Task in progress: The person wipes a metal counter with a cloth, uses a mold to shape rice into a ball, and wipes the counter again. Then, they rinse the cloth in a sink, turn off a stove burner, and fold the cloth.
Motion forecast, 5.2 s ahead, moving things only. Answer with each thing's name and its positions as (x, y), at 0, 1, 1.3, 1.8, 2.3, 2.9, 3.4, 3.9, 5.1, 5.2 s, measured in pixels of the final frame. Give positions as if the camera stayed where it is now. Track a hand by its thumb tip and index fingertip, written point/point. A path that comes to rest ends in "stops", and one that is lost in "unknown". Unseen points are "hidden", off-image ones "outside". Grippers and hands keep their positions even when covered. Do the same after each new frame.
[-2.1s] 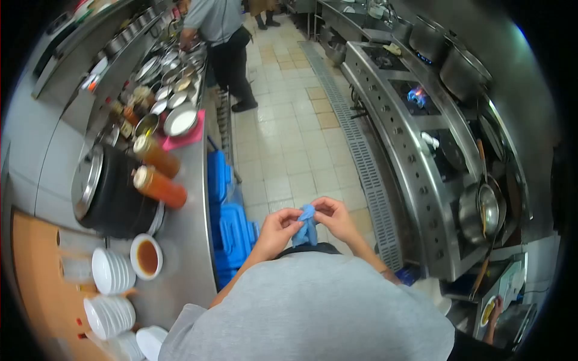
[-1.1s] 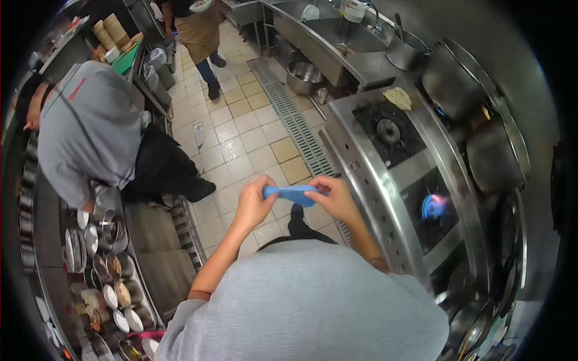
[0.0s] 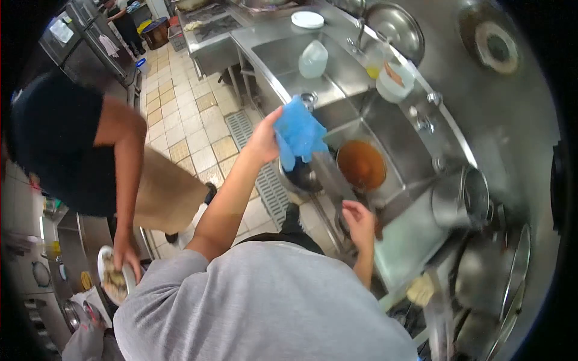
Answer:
blue cloth: (299, 133) (258, 14) (291, 29) (342, 50) (346, 55) (347, 46) (337, 45) (338, 47) (343, 44) (338, 41)
left hand: (280, 108)/(301, 112) (249, 5)/(263, 11) (293, 19)/(300, 27) (350, 46)/(352, 51) (344, 41)/(344, 46) (351, 44)/(351, 46) (350, 54)/(351, 57) (346, 56)/(351, 60) (350, 48)/(353, 53) (350, 47)/(353, 51)
right hand: (345, 210)/(345, 201) (347, 39)/(350, 44) (346, 42)/(349, 43) (348, 32)/(348, 36) (355, 58)/(353, 60) (349, 36)/(350, 44) (344, 34)/(347, 39) (324, 25)/(329, 33) (346, 32)/(344, 40) (338, 27)/(340, 36)

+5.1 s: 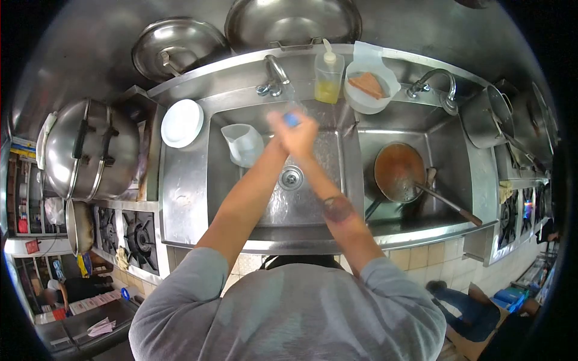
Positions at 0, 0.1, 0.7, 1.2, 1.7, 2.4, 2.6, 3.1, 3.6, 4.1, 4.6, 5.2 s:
blue cloth: (291, 121) (286, 127) (308, 122) (307, 133) (306, 125) (308, 135) (318, 120) (299, 137) (303, 130) (308, 117) (296, 115) (306, 118)
left hand: (293, 110)/(304, 112) (295, 110)/(306, 112) (303, 110)/(309, 113) (306, 104)/(306, 108) (290, 108)/(293, 109) (296, 111)/(302, 112) (302, 103)/(312, 107) (303, 109)/(305, 113) (301, 111)/(302, 116) (302, 103)/(307, 109) (305, 126)/(304, 118) (298, 123)/(298, 114)
right hand: (285, 107)/(291, 118) (271, 116)/(286, 123) (300, 103)/(307, 104) (318, 102)/(318, 106) (333, 100)/(328, 107) (295, 105)/(297, 107) (288, 116)/(288, 115) (333, 99)/(331, 96) (306, 130)/(312, 124) (314, 96)/(310, 96) (301, 123)/(290, 101) (308, 123)/(305, 113)

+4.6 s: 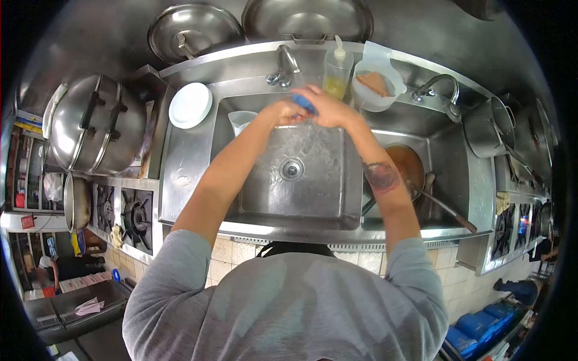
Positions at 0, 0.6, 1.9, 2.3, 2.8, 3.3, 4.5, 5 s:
blue cloth: (303, 105) (312, 109) (386, 196) (391, 326) (384, 334) (358, 335) (468, 324) (462, 349)
left hand: (311, 116)/(311, 108) (305, 113)/(305, 105) (288, 110)/(284, 109) (274, 85)/(274, 76) (258, 72)/(255, 66) (264, 71)/(267, 74) (469, 325)/(472, 321) (501, 289)/(496, 289)
right hand: (307, 112)/(299, 90) (314, 113)/(312, 104) (374, 203)/(385, 198) (381, 324)/(392, 329) (376, 336)/(385, 339) (350, 337)/(358, 340) (469, 326)/(467, 323) (460, 356)/(458, 354)

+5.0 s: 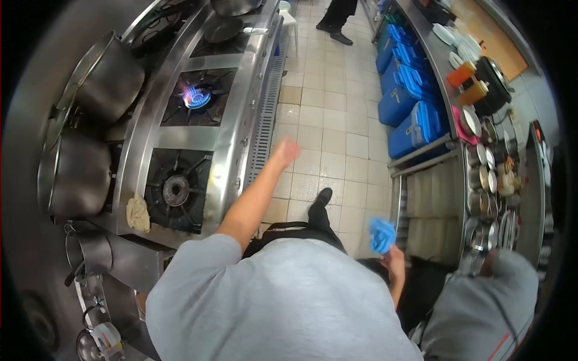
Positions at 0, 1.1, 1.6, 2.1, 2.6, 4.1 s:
blue cloth: (381, 235) (391, 82) (387, 57) (340, 10) outside outside
left hand: (288, 136)/(292, 141) (247, 116)/(248, 117) (259, 115)/(256, 120) (304, 68)/(292, 71) outside outside
right hand: (394, 244)/(389, 244) (400, 79)/(402, 82) (393, 56)/(396, 58) (349, 7)/(348, 9) outside outside

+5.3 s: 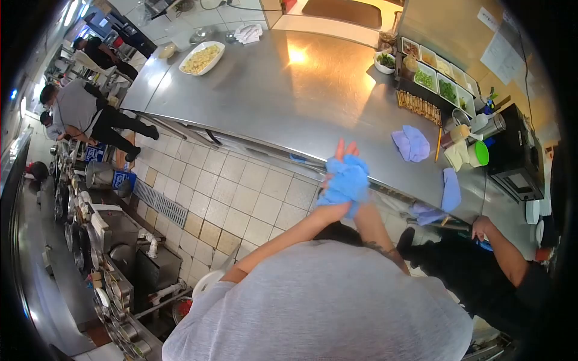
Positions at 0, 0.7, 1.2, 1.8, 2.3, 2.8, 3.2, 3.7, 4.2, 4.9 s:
blue cloth: (346, 183) (331, 118) (333, 92) (341, 92) (328, 98) (340, 98) (344, 121) (382, 106) (382, 109) hidden
left hand: (355, 198)/(359, 176) (311, 98)/(335, 106) (314, 81)/(319, 80) (306, 79)/(308, 75) (286, 94)/(288, 90) (332, 85)/(337, 94) (341, 105)/(350, 107) (333, 119)/(328, 115) (314, 239)/(316, 245) (326, 316)/(328, 312)
right hand: (338, 162)/(334, 166) (346, 131)/(345, 113) (360, 93)/(361, 91) (376, 88)/(384, 80) (380, 109)/(382, 98) (341, 95)/(344, 92) (367, 113)/(372, 108) (377, 123)/(386, 108) (366, 127)/(375, 107) (278, 283)/(264, 281)

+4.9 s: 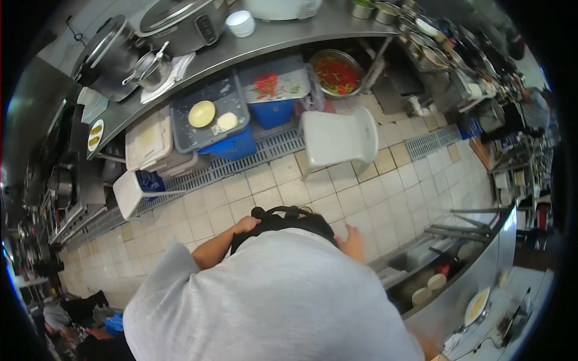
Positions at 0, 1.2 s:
left hand: (260, 225)/(259, 225) (246, 106)/(235, 103)
right hand: (338, 239)/(348, 227) (267, 79)/(266, 79)

